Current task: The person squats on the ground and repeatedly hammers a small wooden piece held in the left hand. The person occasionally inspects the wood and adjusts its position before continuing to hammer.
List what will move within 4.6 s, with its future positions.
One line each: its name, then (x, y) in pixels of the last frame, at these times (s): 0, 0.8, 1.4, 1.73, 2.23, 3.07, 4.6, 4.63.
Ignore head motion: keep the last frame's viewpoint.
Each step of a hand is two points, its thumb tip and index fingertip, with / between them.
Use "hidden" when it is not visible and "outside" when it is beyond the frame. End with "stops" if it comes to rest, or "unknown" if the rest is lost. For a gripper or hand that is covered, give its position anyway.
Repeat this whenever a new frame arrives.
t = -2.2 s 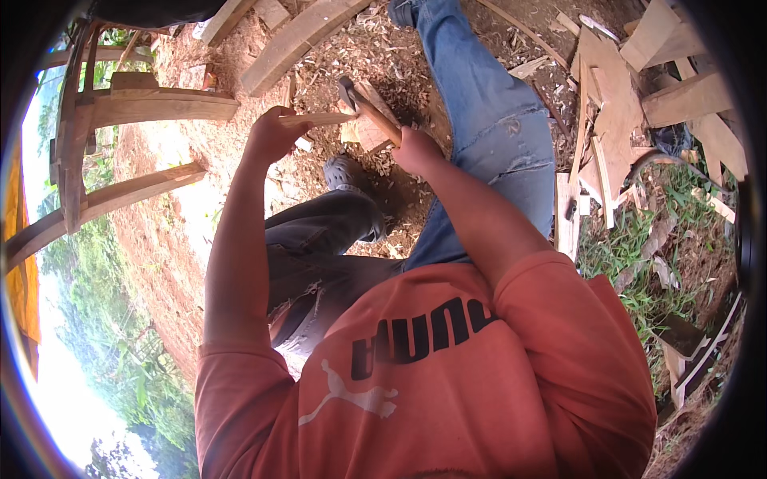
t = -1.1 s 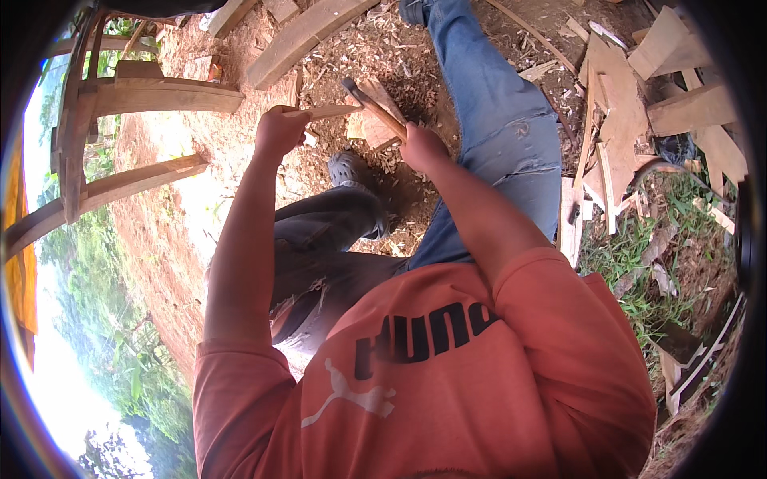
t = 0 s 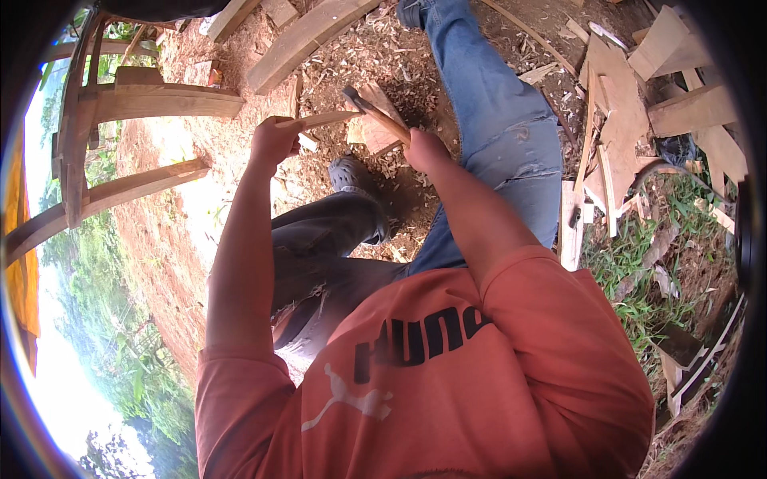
tapered wooden handle piece: (316, 120) (316, 120) (316, 119) (319, 116) (327, 97) (436, 208) (347, 169) (347, 171)
hatchet with wooden handle: (381, 117) (378, 117) (382, 115) (400, 120) (329, 130) stops
dark metal hammer head: (574, 217) (574, 217) (574, 217) (574, 217) (574, 217) (574, 217) (326, 247) (324, 250)
left hand: (305, 124)/(297, 125) (305, 123)/(299, 126) (304, 122)/(296, 123) (298, 120)/(295, 114) (243, 142)/(247, 116) (423, 209)/(425, 180) (347, 191)/(337, 160) (347, 194)/(337, 164)
right hand: (408, 148)/(413, 140) (406, 149)/(412, 138) (407, 148)/(412, 137) (401, 151)/(412, 150) (396, 114)/(387, 105) (462, 238)/(471, 183) (413, 194)/(396, 113) (415, 195)/(398, 116)

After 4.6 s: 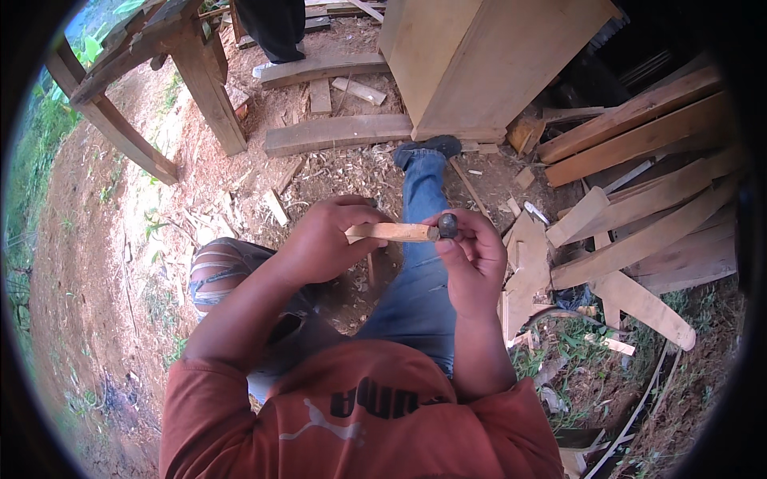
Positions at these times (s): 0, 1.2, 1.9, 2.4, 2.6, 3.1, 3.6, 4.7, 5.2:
tapered wooden handle piece: (386, 231) (369, 267) (368, 272) (368, 274) (368, 274) (371, 275) (394, 264) (421, 255) (422, 253)
dark metal hammer head: (447, 226) (438, 223) (437, 226) (436, 231) (437, 232) (437, 236) stops
left hand: (378, 244)/(383, 225) (369, 280)/(362, 257) (367, 280)/(358, 261) (366, 282)/(358, 262) (366, 282)/(357, 264) (368, 283)/(359, 264) (404, 275)/(398, 253) (424, 263)/(430, 256) (422, 262)/(428, 253)
right hand: (437, 243)/(447, 211) (452, 231)/(448, 211) (459, 229)/(450, 211) (454, 233)/(448, 216) (454, 235)/(449, 217) (452, 240)/(447, 224) (448, 245)/(444, 229) (456, 250)/(447, 227) (453, 251)/(448, 227)

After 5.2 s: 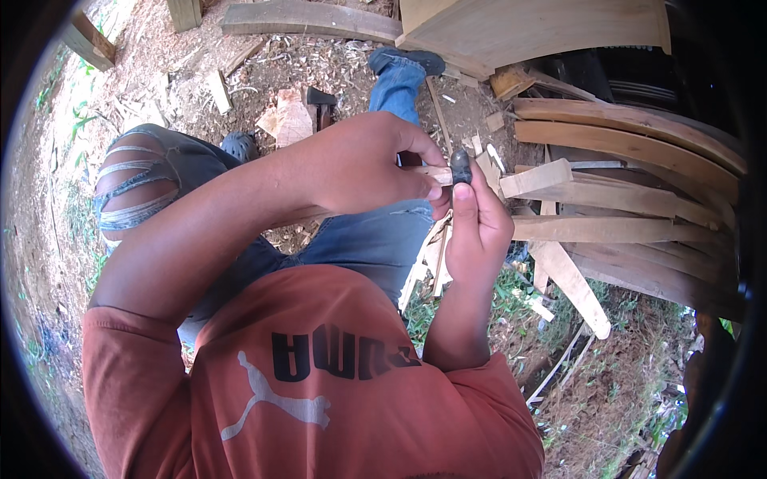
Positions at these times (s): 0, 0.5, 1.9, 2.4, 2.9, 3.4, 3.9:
tapered wooden handle piece: (422, 176) (421, 174) (421, 172) (339, 175) (302, 149) (315, 161) (355, 149)
dark metal hammer head: (461, 169) (460, 165) (459, 163) (452, 127) (419, 75) (425, 103) (474, 163)
left hand: (423, 187)/(427, 177) (423, 190)/(425, 174) (431, 189)/(428, 170) (426, 145)/(426, 135) (380, 82)/(386, 79) (365, 140)/(368, 119) (350, 162)/(367, 131)
right hand: (459, 183)/(457, 152) (457, 180)/(457, 151) (460, 182)/(458, 148) (456, 162)/(452, 113) (423, 112)/(432, 60) (430, 134)/(442, 81) (472, 174)/(466, 162)

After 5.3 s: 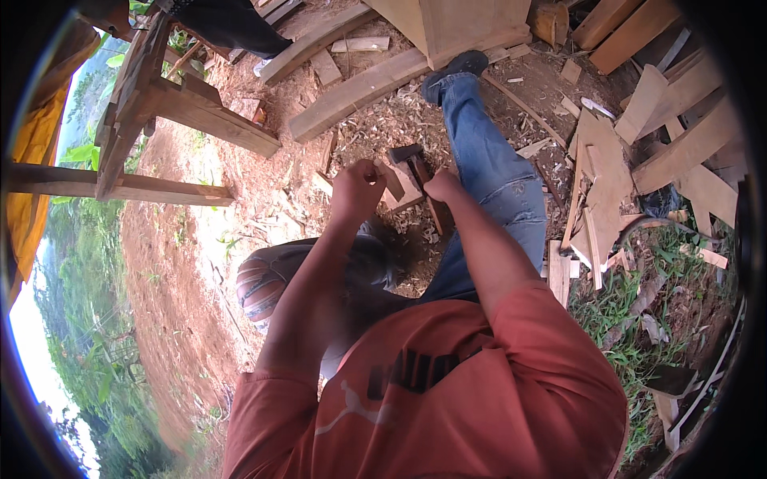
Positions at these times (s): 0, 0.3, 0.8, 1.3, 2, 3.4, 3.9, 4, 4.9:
tapered wooden handle piece: (387, 180) (386, 179) (394, 174) (403, 173) (404, 170) (400, 170) (404, 171) (404, 162) (403, 171)
hatchet with wooden handle: (424, 186) (422, 179) (418, 168) (412, 174) (375, 201) (377, 205) (386, 203) (391, 196) (400, 195)
left hand: (381, 179)/(372, 174) (381, 178)/(371, 177) (398, 187)/(385, 176) (408, 185)/(398, 174) (410, 181)/(402, 173) (406, 180)/(399, 166) (410, 183)/(402, 166) (409, 184)/(402, 165) (408, 186)/(400, 176)
right hand: (429, 184)/(437, 178) (428, 203)/(441, 199) (422, 194)/(428, 192) (450, 202)/(459, 197) (454, 221)/(465, 209) (452, 218)/(463, 203) (457, 220)/(471, 205) (458, 222)/(472, 206) (454, 223)/(469, 213)

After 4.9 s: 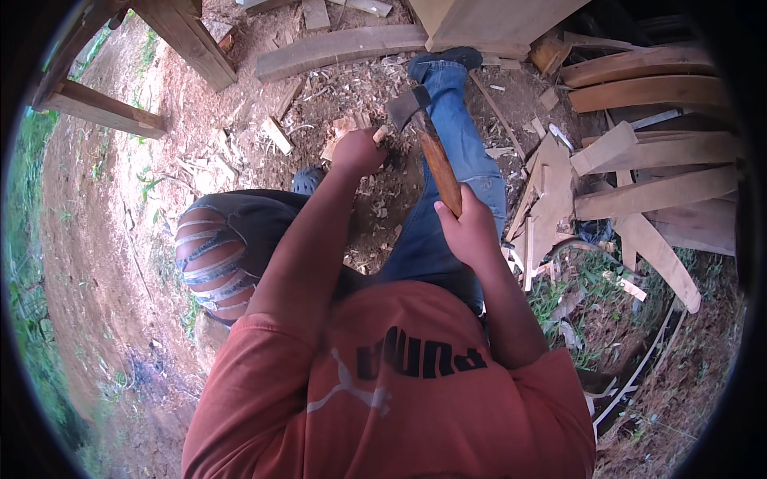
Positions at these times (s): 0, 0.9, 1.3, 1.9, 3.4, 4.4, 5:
hatchet with wooden handle: (437, 160) (417, 158) (419, 159) (421, 156) (423, 155) (422, 162) (427, 158)
right hand: (439, 202)/(452, 196) (426, 199)/(441, 192) (429, 201)/(443, 189) (430, 200)/(443, 187) (427, 198)/(442, 188) (431, 201)/(443, 189) (433, 196)/(446, 181)

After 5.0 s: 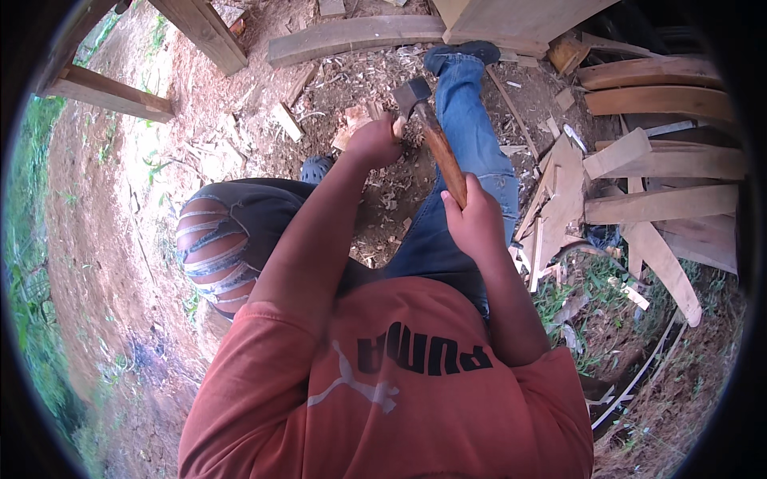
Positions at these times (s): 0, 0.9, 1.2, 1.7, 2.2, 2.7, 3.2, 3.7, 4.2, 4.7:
tapered wooden handle piece: (397, 128) (385, 120) stops
hatchet with wooden handle: (442, 153) (453, 186) (446, 186) (436, 181) (437, 179) (438, 174) (437, 178) stops
left hand: (394, 145)/(387, 125) (387, 132)/(373, 131) stops
right hand: (446, 193)/(460, 178) (431, 112)/(441, 115) (424, 111)/(441, 103) (419, 107)/(435, 105) (418, 107)/(434, 103) (419, 95)/(436, 91) (414, 101)/(430, 98) (409, 102)/(425, 96) (411, 98)/(428, 96) (416, 108)/(432, 104)

